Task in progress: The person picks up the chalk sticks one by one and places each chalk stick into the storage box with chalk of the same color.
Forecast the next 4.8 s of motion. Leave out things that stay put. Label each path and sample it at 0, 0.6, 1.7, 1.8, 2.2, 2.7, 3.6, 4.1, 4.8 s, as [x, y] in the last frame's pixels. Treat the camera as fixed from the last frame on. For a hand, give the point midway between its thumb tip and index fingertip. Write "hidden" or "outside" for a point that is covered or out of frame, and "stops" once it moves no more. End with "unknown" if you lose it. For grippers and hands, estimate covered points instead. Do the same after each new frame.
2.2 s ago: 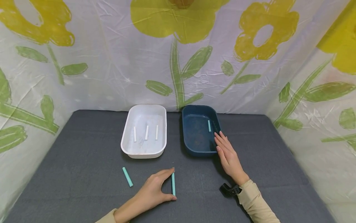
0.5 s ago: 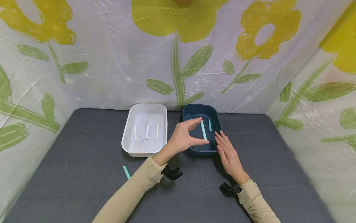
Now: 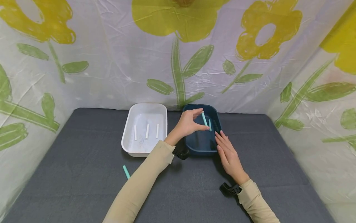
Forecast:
teal chalk stick: [204, 119] [201, 115] [203, 127] [203, 127] [203, 126] [202, 126] hidden hidden [201, 126]
left hand: [203, 118] [200, 114] [203, 125] [203, 125] [203, 125] [201, 128] [204, 124] [207, 124] [203, 141]

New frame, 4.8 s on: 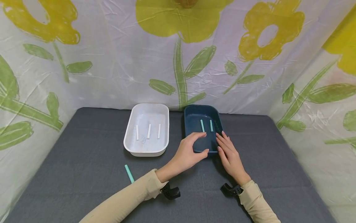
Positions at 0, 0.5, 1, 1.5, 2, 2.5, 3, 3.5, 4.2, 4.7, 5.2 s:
teal chalk stick: [130, 174] [130, 174] [130, 174] [130, 174] [130, 174] [130, 174] [129, 172] [128, 172] [135, 173] [148, 172] [164, 166]
left hand: [204, 141] [187, 169] [159, 179] [136, 178] [131, 169] [128, 171] [127, 170] [126, 170] [134, 171] [148, 171] [163, 165]

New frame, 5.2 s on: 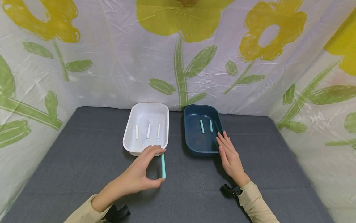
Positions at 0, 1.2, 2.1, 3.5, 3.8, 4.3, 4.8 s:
teal chalk stick: [164, 166] [190, 131] [198, 115] [199, 124] [196, 126] hidden hidden
left hand: [162, 165] [189, 128] [198, 114] [198, 121] [196, 124] [195, 129] [194, 129]

